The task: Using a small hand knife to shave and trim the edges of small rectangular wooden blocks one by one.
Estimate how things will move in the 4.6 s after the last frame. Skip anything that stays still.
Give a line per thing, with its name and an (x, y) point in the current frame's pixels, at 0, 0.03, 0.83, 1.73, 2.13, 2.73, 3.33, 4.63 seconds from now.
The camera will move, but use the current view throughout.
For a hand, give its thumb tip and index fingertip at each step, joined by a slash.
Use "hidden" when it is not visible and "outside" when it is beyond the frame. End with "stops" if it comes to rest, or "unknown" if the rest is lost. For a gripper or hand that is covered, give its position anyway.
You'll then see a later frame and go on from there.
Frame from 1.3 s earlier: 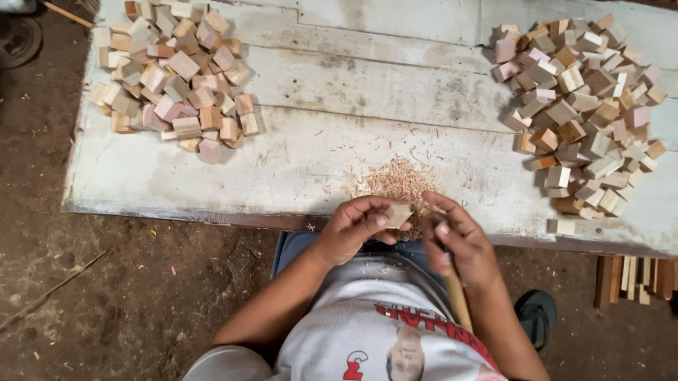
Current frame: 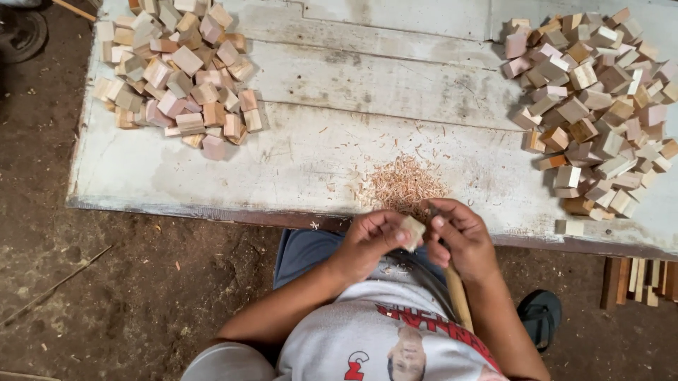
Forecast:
small pale wooden block: (412, 232) (412, 231) (406, 216) (405, 223) (381, 198) (395, 211) (393, 214) (399, 215)
wooden-handled carving knife: (452, 279) (452, 278) (445, 282) (452, 274) (435, 280) (432, 281) (432, 280) (439, 284)
left hand: (409, 227)/(412, 220) (412, 231)/(415, 223) (407, 220)/(406, 209) (400, 232)/(405, 214) (391, 208)/(381, 187) (394, 216)/(393, 201) (395, 218)/(391, 205) (398, 227)/(396, 208)
right hand: (436, 224)/(427, 205) (440, 223)/(430, 203) (426, 229)/(415, 207) (441, 216)/(433, 194) (421, 231)/(407, 206) (410, 235)/(405, 204) (410, 228)/(403, 205) (415, 235)/(404, 210)

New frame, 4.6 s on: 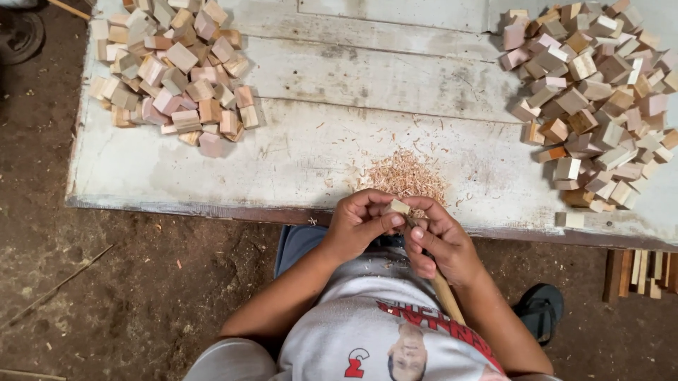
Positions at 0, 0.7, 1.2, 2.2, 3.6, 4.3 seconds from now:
small pale wooden block: (397, 210) (381, 205) (391, 201) (405, 213) (399, 213) (400, 209)
left hand: (397, 222)/(394, 203) (388, 205)/(391, 194) (398, 210)/(394, 186) (406, 220)/(407, 197) (404, 227)/(394, 206) (395, 220)/(398, 198)
right hand: (414, 229)/(402, 204) (420, 227)/(408, 197) (412, 230)/(403, 196) (426, 214)/(415, 194) (414, 230)/(403, 206) (417, 228)/(405, 196)

